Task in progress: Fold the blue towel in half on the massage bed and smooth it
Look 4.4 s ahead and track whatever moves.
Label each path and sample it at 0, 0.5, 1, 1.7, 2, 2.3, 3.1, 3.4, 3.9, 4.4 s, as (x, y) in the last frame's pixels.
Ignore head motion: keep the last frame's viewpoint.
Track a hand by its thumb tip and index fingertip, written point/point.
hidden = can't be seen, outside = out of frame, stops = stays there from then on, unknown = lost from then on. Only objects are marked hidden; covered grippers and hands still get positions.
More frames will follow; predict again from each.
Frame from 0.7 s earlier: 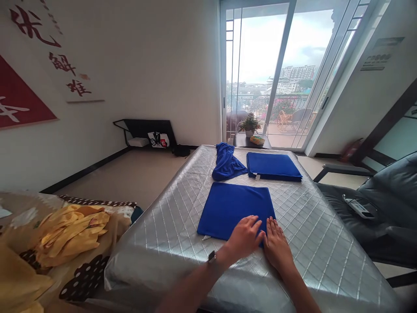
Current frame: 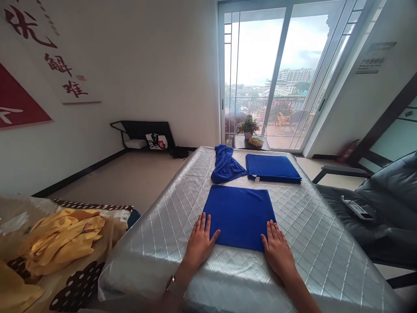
left hand: (218, 231)/(209, 215) (219, 232)/(209, 215) (267, 225)/(262, 210) (218, 215)/(210, 203) (218, 214)/(210, 203) (218, 214)/(210, 203) (245, 204)/(240, 194) (223, 200)/(215, 192) unknown
right hand: (263, 237)/(267, 223) (261, 220)/(266, 209) (264, 223)/(265, 211) (262, 221)/(266, 211) (258, 207)/(261, 198) (258, 203)/(262, 195) (259, 203)/(263, 195) (259, 203)/(263, 195) (259, 199)/(262, 191) (259, 199)/(261, 191)

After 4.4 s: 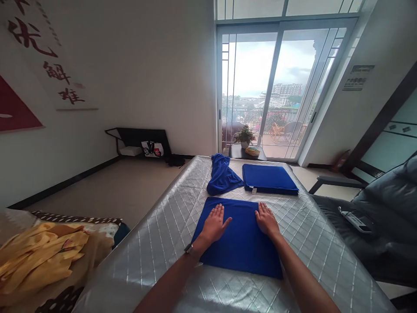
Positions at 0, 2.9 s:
left hand: (231, 218)/(224, 207) (218, 204)/(212, 197)

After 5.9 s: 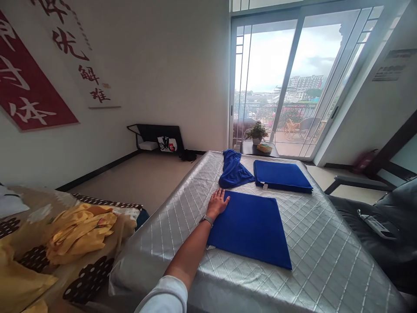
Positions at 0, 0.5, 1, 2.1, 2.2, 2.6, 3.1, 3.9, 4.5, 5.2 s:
left hand: (229, 197)/(224, 190) (229, 197)/(223, 190) (229, 197)/(224, 190) (278, 211)/(275, 202) (278, 210)/(274, 201) (240, 200)/(235, 193) (229, 197)/(223, 190) (275, 219)/(270, 208) (225, 215)/(219, 204) (257, 233)/(252, 217)

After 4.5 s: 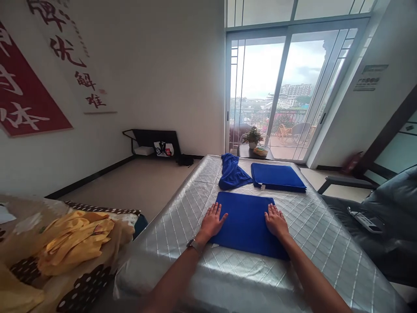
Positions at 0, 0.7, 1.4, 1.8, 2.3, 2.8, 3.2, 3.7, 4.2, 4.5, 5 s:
left hand: (226, 214)/(220, 204) (258, 229)/(252, 215) (224, 234)/(218, 218) (227, 238)/(217, 217) (228, 228)/(218, 214) (264, 222)/(259, 211) (226, 213)/(219, 204) (226, 213)/(219, 204) (226, 211)/(218, 204) (262, 206)/(257, 200) (244, 202)/(239, 195)
right hand: (266, 213)/(269, 205) (269, 238)/(271, 226) (269, 239)/(271, 227) (268, 236)/(271, 224) (265, 225)/(269, 215) (267, 226)/(270, 216) (267, 225)/(270, 215) (263, 204)/(266, 198) stops

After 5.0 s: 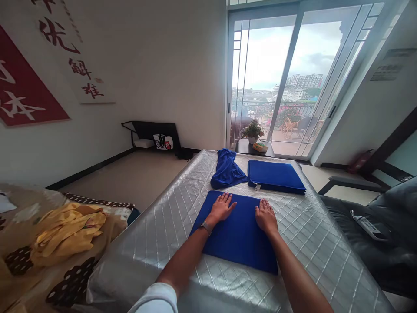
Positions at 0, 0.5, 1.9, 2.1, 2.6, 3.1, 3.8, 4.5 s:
left hand: (236, 204)/(232, 196) (221, 201)/(216, 192) (252, 207)/(248, 199) (232, 202)/(228, 194) (224, 200)/(217, 192) (225, 199)/(219, 191) (231, 218)/(228, 207) (212, 218)/(207, 205)
right hand: (257, 209)/(262, 201) (258, 209)/(262, 202) (257, 209)/(261, 201) (257, 209)/(261, 201) (258, 209)/(262, 202) (258, 222)/(263, 212) (258, 221)/(263, 212) (260, 250)/(263, 235)

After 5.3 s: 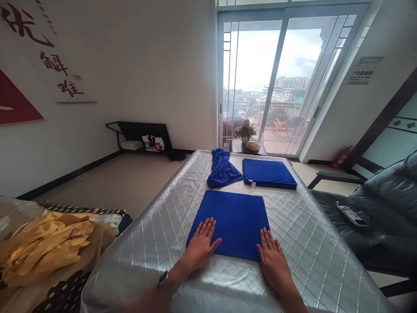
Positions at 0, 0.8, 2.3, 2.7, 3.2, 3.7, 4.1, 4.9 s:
right hand: (258, 246)/(260, 231) (261, 253)/(263, 238) (256, 243)/(260, 229) (256, 238)/(259, 225) (256, 231)/(259, 219) (257, 231)/(258, 219) (256, 230)/(259, 219) (254, 215)/(258, 206)

